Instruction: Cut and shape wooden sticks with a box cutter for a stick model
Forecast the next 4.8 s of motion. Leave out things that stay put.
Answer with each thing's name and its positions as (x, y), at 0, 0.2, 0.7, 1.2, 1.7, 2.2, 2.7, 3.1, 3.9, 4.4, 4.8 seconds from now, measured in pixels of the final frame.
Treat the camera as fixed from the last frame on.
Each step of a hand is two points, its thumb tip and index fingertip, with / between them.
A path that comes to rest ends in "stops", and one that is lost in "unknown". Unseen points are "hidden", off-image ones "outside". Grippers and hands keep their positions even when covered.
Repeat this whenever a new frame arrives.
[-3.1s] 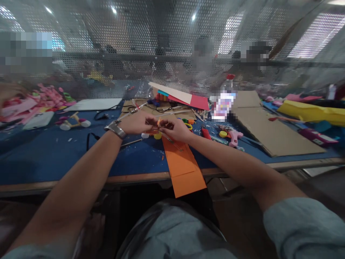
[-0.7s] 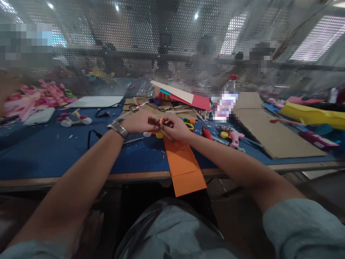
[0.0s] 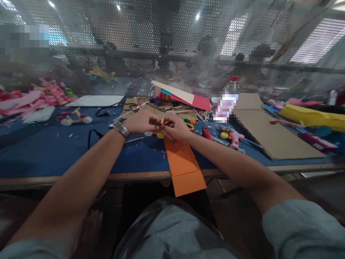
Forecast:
right hand: (161, 127)/(162, 126) (161, 127)/(162, 126) (163, 125)/(162, 124) (166, 123)/(164, 123) (165, 124)/(163, 124) (165, 123)/(162, 124) (167, 122)/(165, 120) (166, 126)/(164, 124) (165, 128)/(164, 125) (165, 128)/(162, 126) (165, 123)/(164, 121)

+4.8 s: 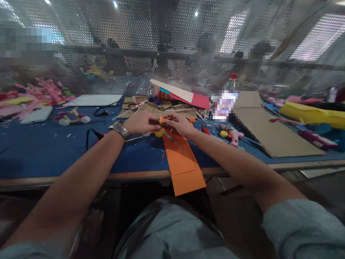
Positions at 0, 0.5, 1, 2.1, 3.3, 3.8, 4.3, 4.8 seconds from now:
orange stick bike model with yellow and white wheels: (159, 127) (160, 127) (160, 127) (158, 126) (157, 125) (159, 122) stops
left hand: (161, 129)/(159, 129) (163, 130)/(159, 130) (163, 130)/(159, 130) (161, 131)/(160, 125) (152, 131)/(153, 120) (155, 125)/(156, 114) (157, 119)/(154, 119) (154, 114)/(153, 115)
right hand: (164, 122)/(163, 120) (162, 124)/(162, 123) (161, 119)/(163, 123) (163, 122)/(162, 113) (162, 131)/(163, 109) (163, 125)/(167, 108) (166, 121)/(170, 106) (164, 125)/(166, 110)

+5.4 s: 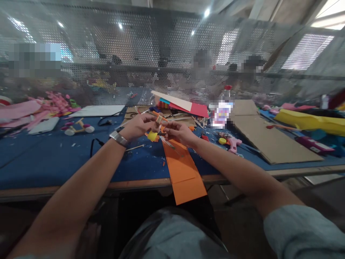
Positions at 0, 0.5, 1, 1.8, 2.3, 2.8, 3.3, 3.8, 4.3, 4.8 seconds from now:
orange stick bike model with yellow and white wheels: (157, 129) (160, 130) (163, 134) (169, 137) (171, 131) stops
right hand: (164, 131)/(162, 126) (164, 130)/(163, 128) (164, 131)/(165, 133) (165, 131)/(167, 131) (173, 119)/(174, 121) (173, 120)/(172, 122) (172, 122)/(171, 124) stops

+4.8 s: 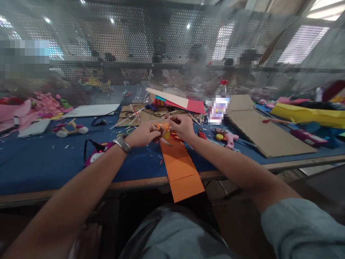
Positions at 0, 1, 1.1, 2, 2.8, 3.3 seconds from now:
orange stick bike model with yellow and white wheels: (165, 131) (166, 133) (166, 133) (165, 133) (163, 134) (157, 130)
left hand: (160, 135)/(159, 142) (163, 133)/(163, 132) (163, 133)/(163, 132) (164, 132)/(163, 134) (164, 133)/(163, 134) (157, 122)/(153, 124)
right hand: (167, 120)/(167, 123) (165, 121)/(166, 125) (165, 122)/(166, 125) (163, 124)/(164, 127) (161, 128)/(165, 130) (160, 125)/(164, 129)

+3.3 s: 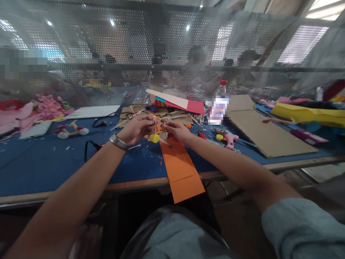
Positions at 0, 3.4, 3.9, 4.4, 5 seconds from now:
orange stick bike model with yellow and white wheels: (157, 131) (121, 137) stops
left hand: (157, 123)/(152, 125) (157, 122)/(151, 130) (156, 130)/(159, 132) (166, 151)/(165, 154) (171, 157)/(167, 155)
right hand: (160, 126)/(164, 130) (151, 137)/(151, 131) (153, 140)/(153, 134) (152, 141)/(150, 135) (156, 143)/(154, 137)

